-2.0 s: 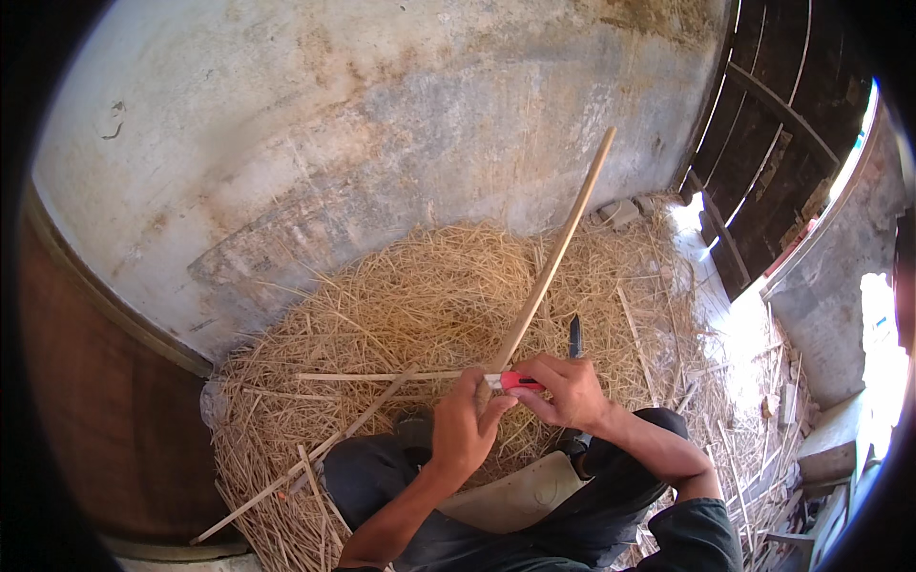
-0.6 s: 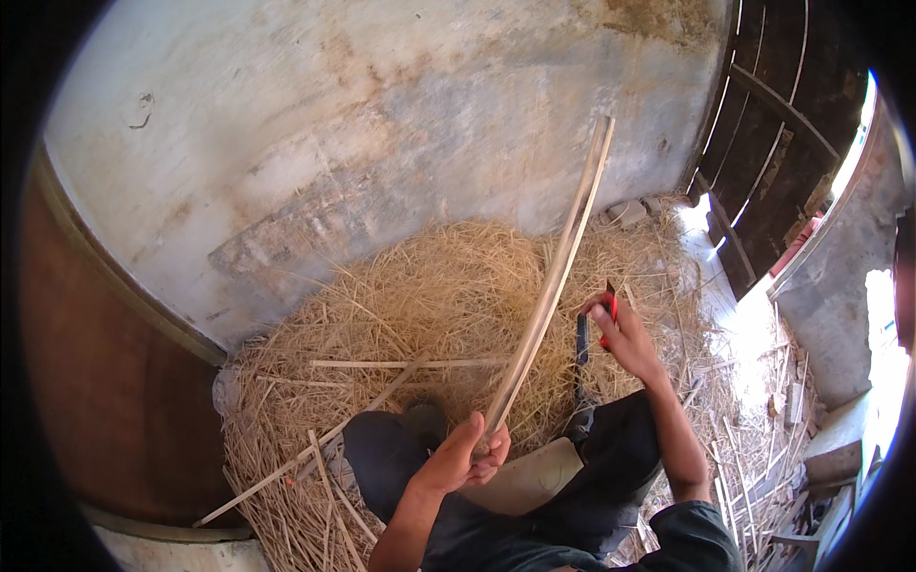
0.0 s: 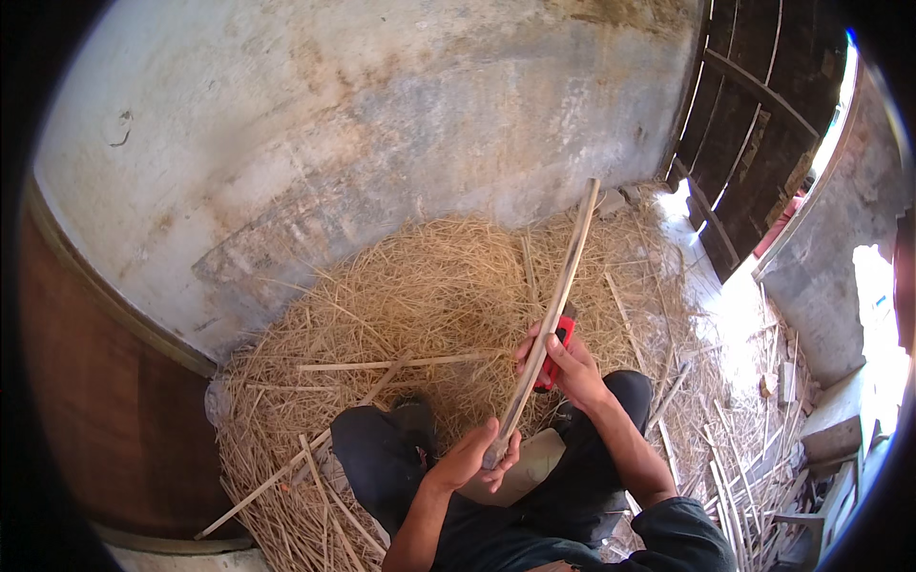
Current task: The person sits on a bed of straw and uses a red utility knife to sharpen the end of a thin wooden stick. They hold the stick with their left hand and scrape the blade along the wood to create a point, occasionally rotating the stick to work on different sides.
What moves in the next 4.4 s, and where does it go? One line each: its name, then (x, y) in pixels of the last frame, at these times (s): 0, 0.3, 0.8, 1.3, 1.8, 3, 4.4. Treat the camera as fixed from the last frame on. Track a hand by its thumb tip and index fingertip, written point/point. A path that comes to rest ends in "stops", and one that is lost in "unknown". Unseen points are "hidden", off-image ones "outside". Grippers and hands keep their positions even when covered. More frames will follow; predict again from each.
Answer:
flat wooden stick: (550, 325) (551, 320) (543, 329) (533, 317) (530, 324) (487, 350) (495, 379)
red utility knife: (557, 350) (557, 363) (555, 372) (534, 405) (530, 404) (545, 372) (592, 293)
left hand: (488, 416)/(516, 447) (511, 420)/(519, 411) (503, 426)/(502, 424) (501, 420)/(493, 421) (498, 428)/(486, 435) (465, 450)/(463, 463) (469, 474)/(464, 485)
right hand: (551, 335)/(526, 330) (541, 353)/(522, 348) (526, 375)/(516, 357) (520, 416)/(524, 393) (518, 415)/(522, 393) (538, 373)/(539, 360) (578, 295)/(579, 289)

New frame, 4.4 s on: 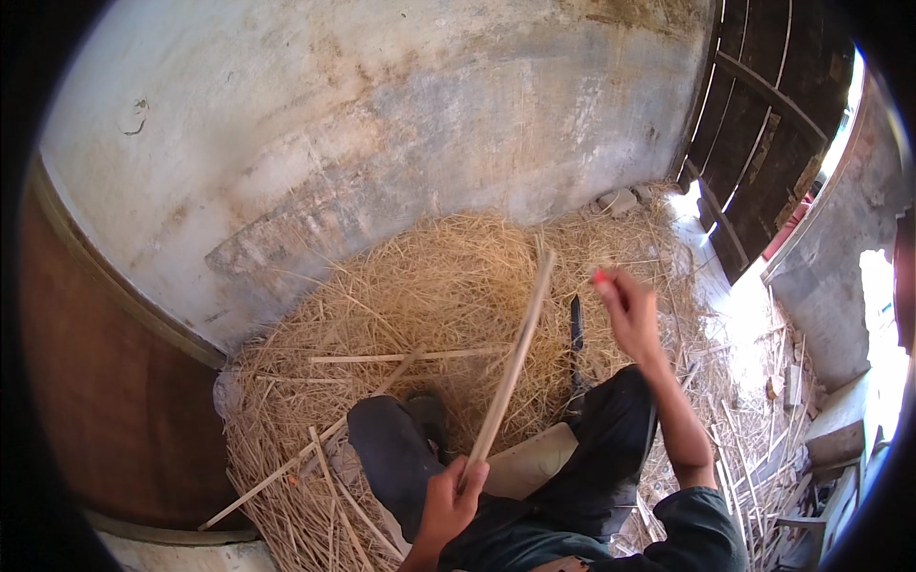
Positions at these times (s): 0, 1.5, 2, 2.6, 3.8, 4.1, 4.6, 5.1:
flat wooden stick: (512, 370) (513, 367) (524, 336) (521, 380) (518, 331) (519, 336) (520, 351) (525, 335)
red utility knife: (608, 286) (583, 325) (531, 405) (582, 313) (524, 409) (530, 403) (555, 369) (531, 404)
left hand: (485, 465)/(478, 476) (490, 457)/(474, 466) (505, 437)/(489, 446) (497, 469)/(480, 478) (500, 434)/(493, 446) (499, 441)/(491, 455) (494, 451)/(481, 464) (506, 436)/(487, 447)
right hand: (595, 288)/(595, 282) (573, 329)/(574, 319) (519, 415)/(523, 395) (567, 318)/(569, 305) (515, 421)/(518, 398) (526, 399)/(529, 380) (543, 377)/(545, 361) (519, 415)/(520, 396)

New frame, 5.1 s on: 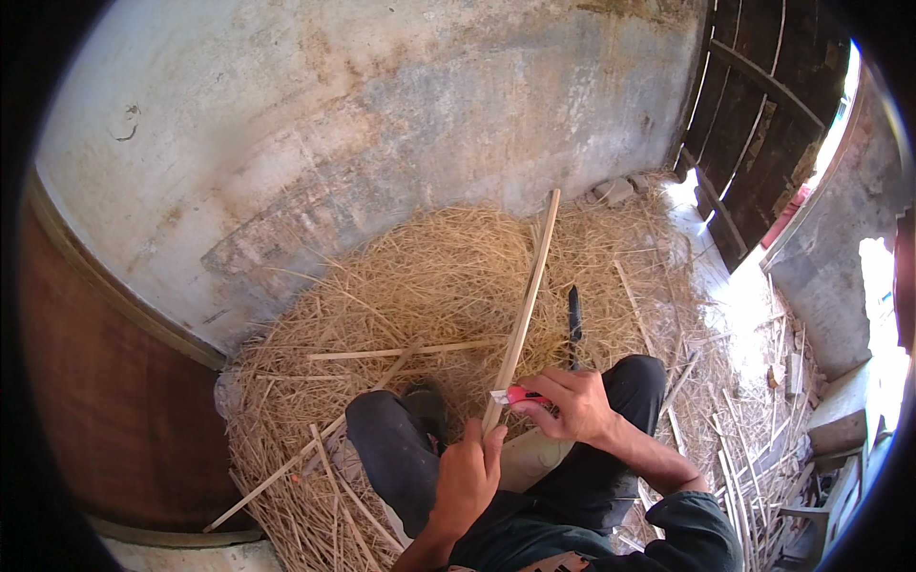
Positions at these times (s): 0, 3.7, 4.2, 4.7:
flat wooden stick: (521, 326) (554, 356) (557, 357) (557, 367)
red utility knife: (528, 396) (582, 336) (582, 339) (592, 333)
right hand: (516, 408)/(517, 388) (560, 325)/(550, 338) (560, 325)/(549, 340) (578, 313)/(556, 329)

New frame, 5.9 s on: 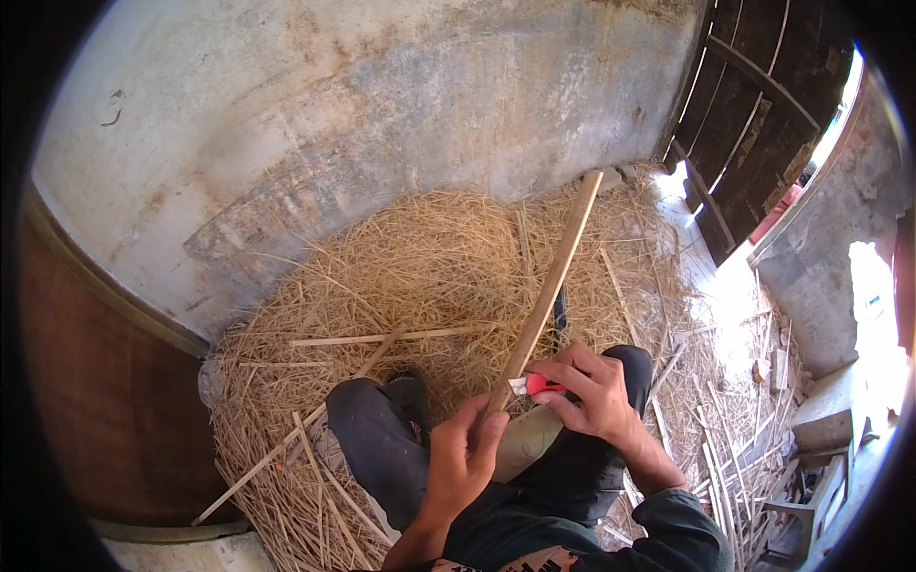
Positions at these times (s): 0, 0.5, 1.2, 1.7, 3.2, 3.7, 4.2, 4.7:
flat wooden stick: (542, 309) (539, 319) (530, 329) (525, 332) (518, 370) (513, 399) (511, 339) (516, 363)
red utility knife: (547, 385) (539, 392) (538, 384) (538, 377) (572, 315) (623, 260) (520, 385) (559, 330)
left hand: (502, 414)/(502, 401) (500, 416)/(493, 402) (487, 421)/(492, 424) (491, 420)/(481, 416) (482, 449)/(477, 452) (468, 470)/(467, 477) (476, 422)/(479, 439) (481, 439)/(476, 447)
right hand: (532, 400)/(533, 365) (522, 405)/(529, 378) (520, 398)/(527, 372) (522, 386)/(527, 364) (560, 319)/(564, 304) (617, 256)/(618, 252) (505, 395)/(510, 374) (548, 332)/(549, 319)

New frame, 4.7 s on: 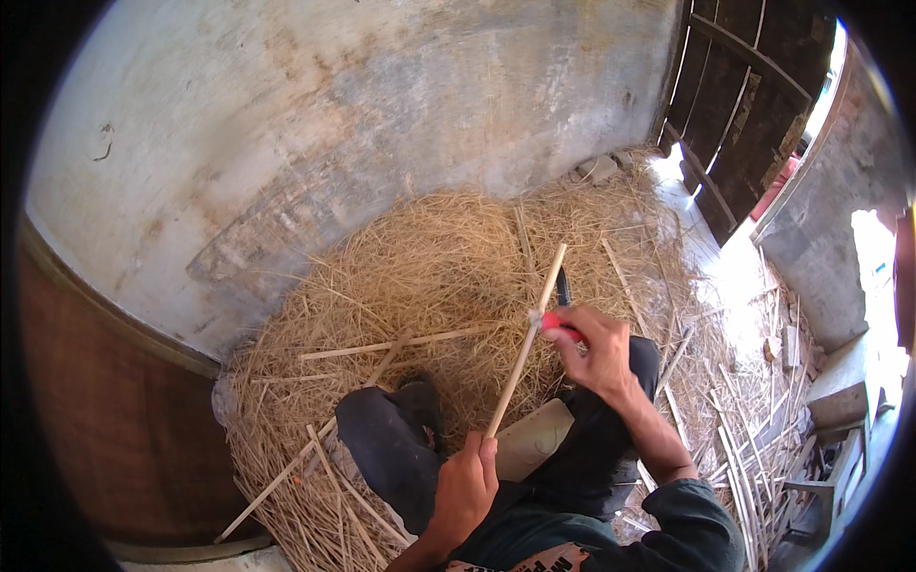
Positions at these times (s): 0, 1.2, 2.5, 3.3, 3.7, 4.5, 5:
flat wooden stick: (521, 362) (511, 339) (509, 343) (521, 395) (509, 382) (518, 336) (518, 337)
red utility knife: (561, 326) (523, 387) (520, 386) (613, 251) (578, 312) (545, 378) (535, 382)
left hand: (490, 440)/(487, 448) (483, 428)/(488, 444) (484, 427)/(484, 441) (479, 470)/(476, 480) (474, 432)/(493, 465) (493, 410)/(504, 420) (498, 411)/(500, 423)
right hand: (550, 329)/(550, 316) (511, 397)/(516, 375) (506, 400)/(512, 375) (603, 252)/(602, 247) (564, 320)/(554, 317) (528, 392)/(538, 366) (521, 394)/(529, 369)

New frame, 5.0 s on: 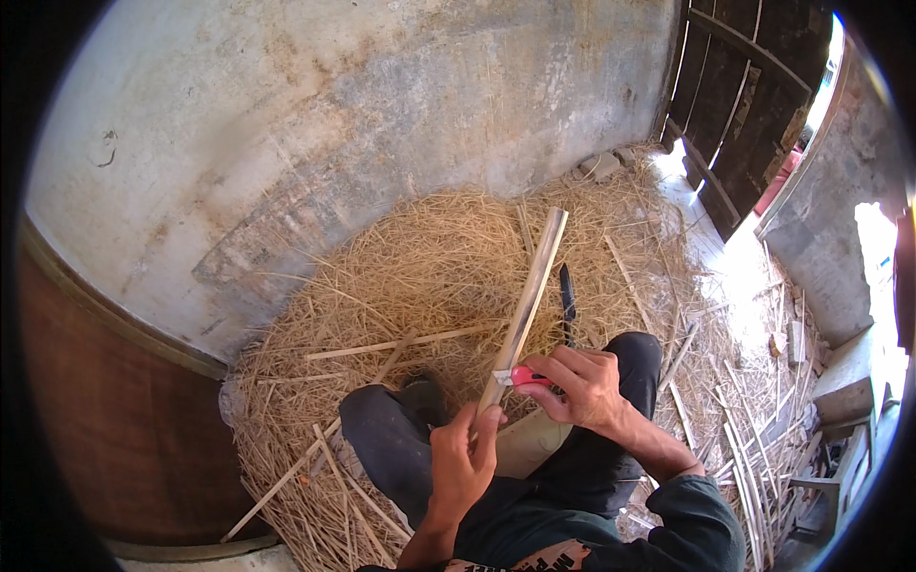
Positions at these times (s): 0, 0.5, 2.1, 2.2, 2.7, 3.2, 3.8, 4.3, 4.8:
flat wooden stick: (515, 333) (511, 362) (506, 355) (506, 376) (499, 367) (506, 348) (505, 381) (492, 367) (505, 348)
red utility knife: (532, 378) (566, 314) (535, 363) (560, 325) (546, 352) (526, 378) (563, 312) (552, 337) (522, 377)
left hand: (496, 407)/(499, 419) (489, 431)/(490, 441) (487, 429)/(484, 435) (487, 441)/(485, 449) (481, 435)/(480, 441) (491, 423)/(483, 434) (488, 448)/(483, 456) (477, 435)/(479, 435) (489, 422)/(488, 422)
right hand: (519, 391)/(526, 365) (548, 321)/(559, 305) (522, 371)/(527, 351) (549, 324)/(554, 309) (536, 357)/(538, 343) (512, 391)/(519, 371) (554, 308)/(560, 295) (542, 341)/(543, 327) (509, 389)/(515, 368)

